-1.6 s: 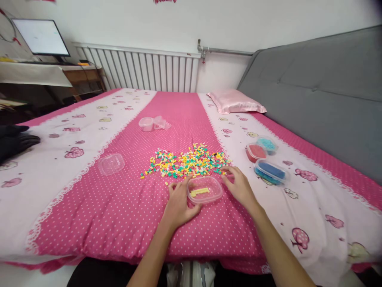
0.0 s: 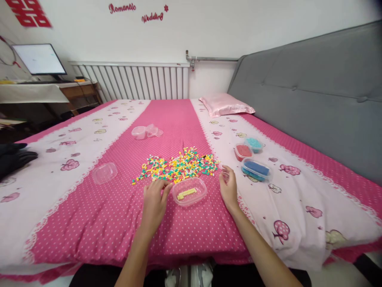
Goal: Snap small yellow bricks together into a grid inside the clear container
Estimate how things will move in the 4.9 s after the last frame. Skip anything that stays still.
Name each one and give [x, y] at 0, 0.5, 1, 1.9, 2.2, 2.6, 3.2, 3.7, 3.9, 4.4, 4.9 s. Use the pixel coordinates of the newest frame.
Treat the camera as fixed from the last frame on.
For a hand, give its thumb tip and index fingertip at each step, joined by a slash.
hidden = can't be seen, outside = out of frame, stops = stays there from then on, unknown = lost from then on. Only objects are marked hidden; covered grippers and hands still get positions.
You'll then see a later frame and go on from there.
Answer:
left hand: [173, 187]/[168, 184] [183, 183]/[183, 186] [185, 213]/[181, 197] [181, 201]/[182, 196] [177, 199]/[181, 195] [177, 201]/[181, 195] [181, 201]/[183, 197] [188, 206]/[174, 181] [187, 202]/[174, 182] [187, 204]/[178, 184] [188, 207]/[179, 185]
right hand: [214, 173]/[217, 165] [183, 186]/[182, 185] [185, 194]/[186, 188] [184, 198]/[186, 192] [184, 199]/[186, 193] [185, 199]/[186, 193] [182, 196]/[184, 191] [219, 176]/[222, 171] [219, 178]/[223, 172] [212, 164]/[215, 161] [215, 164]/[217, 159]

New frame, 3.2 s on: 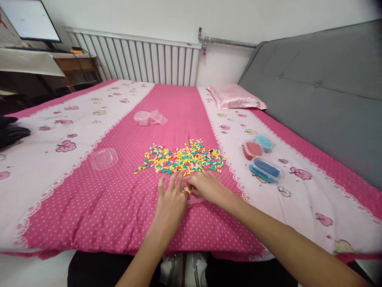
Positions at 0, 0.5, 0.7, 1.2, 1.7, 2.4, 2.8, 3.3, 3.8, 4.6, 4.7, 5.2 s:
small yellow brick: hidden hidden hidden [220, 158] [225, 158] [223, 161] [198, 188] hidden hidden hidden hidden hidden
left hand: [186, 195]/[188, 191] [192, 201]/[181, 174] [191, 197]/[180, 175] [192, 199]/[184, 177] [193, 201]/[184, 178] [194, 204]/[187, 182] [200, 213]/[191, 194] [201, 213]/[194, 194] [201, 214]/[193, 196] stops
right hand: [187, 190]/[189, 185] [227, 173]/[230, 168] [226, 175]/[231, 168] [218, 159]/[222, 155] [222, 159]/[225, 154] [219, 160]/[221, 156] [193, 189]/[196, 188] [193, 192]/[195, 187] [193, 192]/[195, 187] [193, 193]/[194, 184] [193, 193]/[194, 184] [195, 193]/[197, 186]

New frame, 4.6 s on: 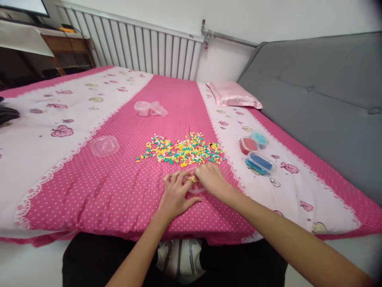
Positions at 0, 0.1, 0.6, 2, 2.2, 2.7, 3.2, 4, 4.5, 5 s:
clear plastic container: [196, 180] [196, 180] [196, 180] [199, 179] [201, 177] [203, 176] stops
yellow brick grid: [193, 179] [193, 180] [193, 180] [198, 178] [197, 178] [200, 177] stops
left hand: [201, 199]/[194, 184] [202, 198]/[194, 184] [202, 199]/[193, 186] [202, 198]/[195, 179] [202, 198]/[193, 174] [209, 197]/[203, 174] [208, 197]/[201, 176] stops
right hand: [193, 181]/[194, 173] [193, 181]/[194, 173] [195, 181]/[197, 175] [198, 172]/[200, 169] [214, 161]/[211, 162] [211, 170]/[206, 175] [210, 171]/[206, 177] [207, 173]/[207, 174] [208, 171]/[207, 167] [208, 171]/[208, 165]

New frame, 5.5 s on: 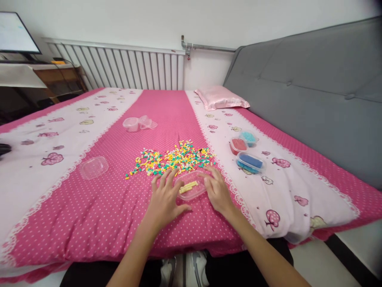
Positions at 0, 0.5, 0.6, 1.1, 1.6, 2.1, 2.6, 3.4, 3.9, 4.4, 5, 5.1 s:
clear plastic container: [191, 185] [190, 185] [190, 186] [187, 189] [187, 191] [189, 192] [191, 193] [188, 196] [189, 196] [190, 192] stops
small yellow brick: hidden hidden hidden hidden [195, 168] [197, 166] [193, 183] hidden hidden hidden hidden hidden
left hand: [192, 207]/[184, 186] [190, 203]/[182, 177] [190, 200]/[178, 176] [186, 201]/[176, 180] [185, 203]/[177, 182] [187, 204]/[179, 184] [192, 206]/[184, 189] [194, 208]/[185, 192] [194, 208]/[185, 192] [197, 217]/[188, 199] [196, 212]/[186, 201] [196, 212]/[185, 201]
right hand: [205, 179]/[197, 174] [206, 186]/[202, 173] [206, 186]/[202, 174] [200, 164]/[202, 159] [194, 169]/[197, 163] [195, 166]/[198, 161] [192, 183]/[194, 183] [193, 197]/[197, 192] [191, 195]/[194, 191] [198, 182]/[197, 185] [198, 185]/[196, 192] [198, 185]/[196, 192]

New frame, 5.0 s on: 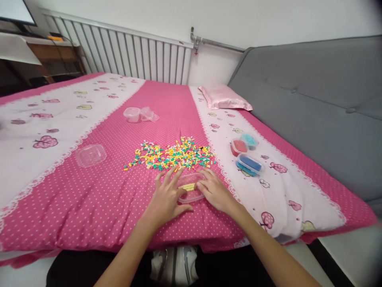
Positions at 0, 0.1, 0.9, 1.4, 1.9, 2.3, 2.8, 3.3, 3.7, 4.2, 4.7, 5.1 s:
clear plastic container: [192, 187] [192, 187] [190, 187] [192, 187] [190, 186] [193, 187] [197, 191] stops
yellow brick grid: [189, 187] [189, 187] [188, 187] [188, 187] [188, 187] [188, 187] [194, 190] [195, 188] stops
small yellow brick: hidden hidden hidden hidden [211, 162] [209, 172] [199, 186] hidden hidden hidden hidden hidden
left hand: [194, 208]/[185, 197] [195, 209]/[184, 197] [186, 206]/[183, 194] [190, 205]/[184, 177] [191, 206]/[184, 179] [193, 209]/[188, 184] [201, 217]/[200, 194] [201, 220]/[202, 193] [198, 220]/[202, 192] [198, 220]/[200, 195] stops
right hand: [198, 183]/[195, 189] [198, 182]/[195, 189] [199, 180]/[196, 187] [213, 162]/[215, 157] [208, 161]/[211, 159] [205, 172]/[206, 169] [198, 186]/[200, 184] [202, 186]/[205, 185] stops

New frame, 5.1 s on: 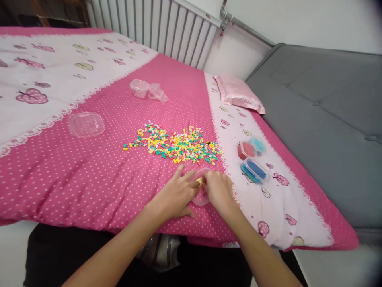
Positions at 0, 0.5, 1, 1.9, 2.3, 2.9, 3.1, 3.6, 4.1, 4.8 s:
left hand: [194, 217]/[200, 190] [195, 216]/[200, 190] [195, 215]/[201, 189] [195, 213]/[203, 187] [195, 212]/[203, 187] [195, 212]/[205, 186] [193, 215]/[203, 190] [199, 216]/[207, 173] [198, 216]/[206, 174] [195, 210]/[202, 175]
right hand: [202, 181]/[206, 181] [202, 182]/[206, 182] [201, 179]/[204, 178] [200, 180]/[203, 177] [201, 180]/[204, 177] [201, 180]/[204, 178] [207, 180]/[209, 179] [213, 180]/[209, 182] stops

